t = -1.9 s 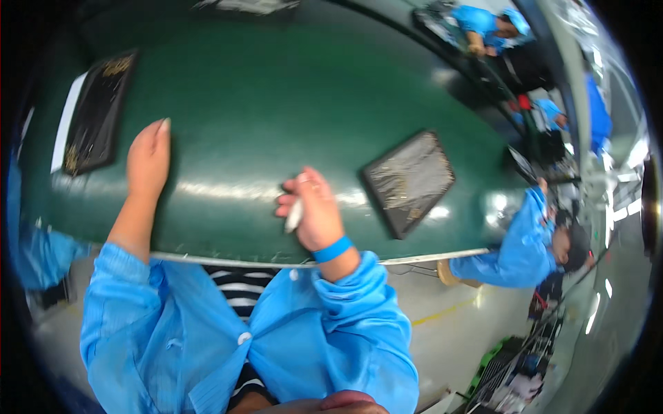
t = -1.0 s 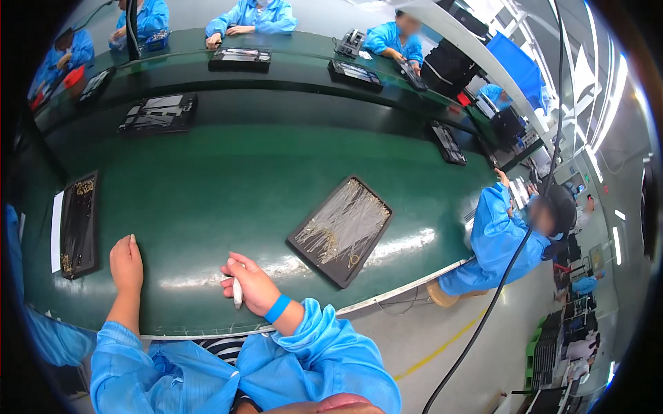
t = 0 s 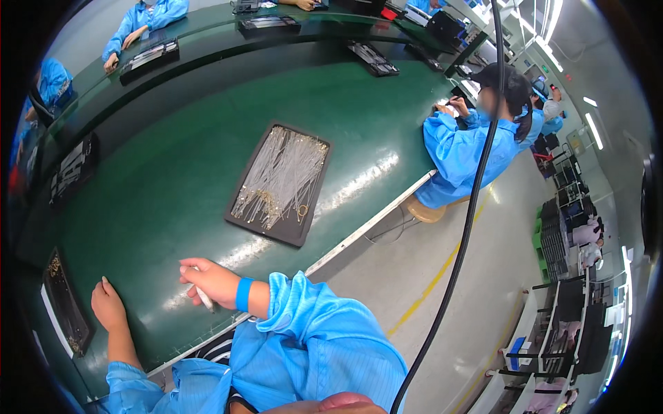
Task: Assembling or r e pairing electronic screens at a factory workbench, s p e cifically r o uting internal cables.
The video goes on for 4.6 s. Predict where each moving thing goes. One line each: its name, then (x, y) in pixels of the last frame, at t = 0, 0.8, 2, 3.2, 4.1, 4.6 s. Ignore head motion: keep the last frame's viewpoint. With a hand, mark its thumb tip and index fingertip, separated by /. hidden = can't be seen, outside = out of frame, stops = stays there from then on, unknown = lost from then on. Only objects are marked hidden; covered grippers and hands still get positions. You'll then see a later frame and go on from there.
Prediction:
white pen-shaped tool: (203, 295) (194, 285) (191, 288) hidden (187, 290) (187, 291)
left hand: (104, 279)/(103, 285) (116, 261)/(115, 261) (126, 263)/(124, 261) (122, 265)/(120, 264) stops
right hand: (183, 268)/(180, 263) (176, 255)/(177, 259) (174, 260)/(175, 264) unknown

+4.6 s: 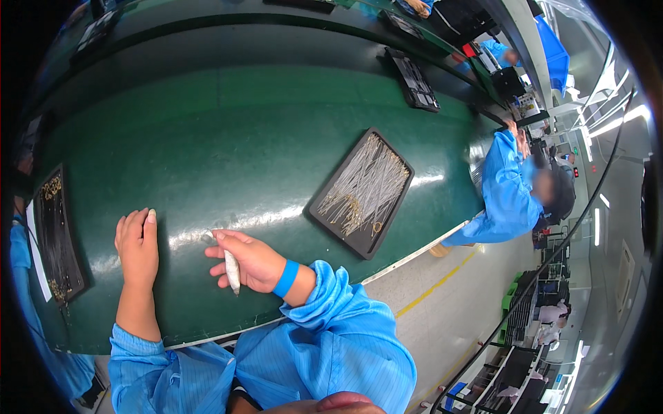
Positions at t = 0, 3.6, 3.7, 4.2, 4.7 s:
white pen-shaped tool: (232, 270) (238, 255) stops

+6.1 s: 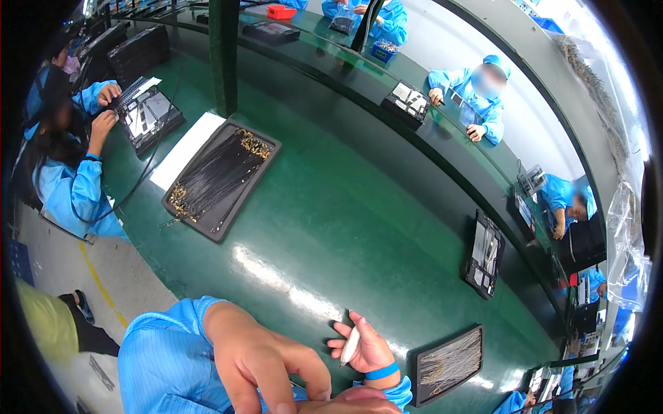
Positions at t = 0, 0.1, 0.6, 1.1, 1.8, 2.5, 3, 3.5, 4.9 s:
white pen-shaped tool: (350, 345) (350, 345) (351, 346) (350, 345) (350, 349) (342, 343) (344, 343) (337, 336) (350, 328)
left hand: outside outside (240, 410)/outside outside/(316, 413) outside outside outside outside (238, 368)/(260, 361)

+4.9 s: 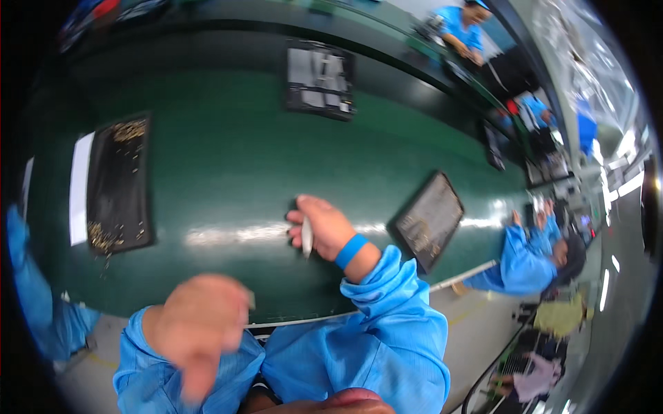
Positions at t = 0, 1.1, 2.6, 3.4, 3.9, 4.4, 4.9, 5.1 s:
white pen-shaped tool: (307, 236) (268, 253) (304, 304) (323, 263) (327, 270) (324, 274) (321, 289) (329, 259)
open black tablet chassis with silver panels: (320, 80) (249, 150) (287, 211) stops
thin black cable with gold connectors: hidden hidden hidden (264, 241) (268, 254) (267, 259) (227, 276) (215, 268)
left hand: (217, 359)/(229, 336) (220, 180)/(237, 175) (109, 179)/(106, 185) (231, 265)/(231, 254) (243, 279)/(243, 271) (242, 284)/(242, 274) (274, 279)/(277, 268) (267, 266)/(270, 256)
right hand: (302, 193)/(296, 196) (258, 200)/(240, 220) (266, 294)/(263, 304) (299, 228)/(289, 234) (307, 238)/(294, 244) (302, 244)/(293, 249) (297, 261)/(286, 266) (321, 222)/(308, 214)

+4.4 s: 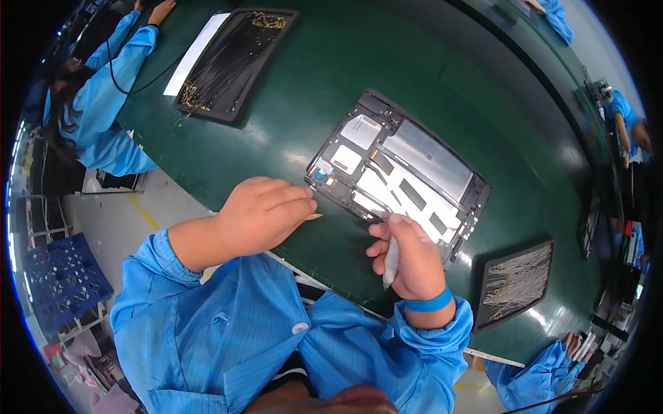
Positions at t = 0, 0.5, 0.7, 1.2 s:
white pen-shaped tool: (391, 263) (376, 275) (407, 252) (392, 214)
thin black cable with gold connectors: (347, 208) (296, 196) (291, 182) (292, 179)
left hand: (305, 214)/(311, 204) (340, 232)/(350, 223) (343, 215)/(352, 208) (339, 216)/(350, 207)
right hand: (391, 219)/(380, 218) (375, 231)/(360, 228) (426, 209)/(418, 194) (419, 205)/(428, 184)

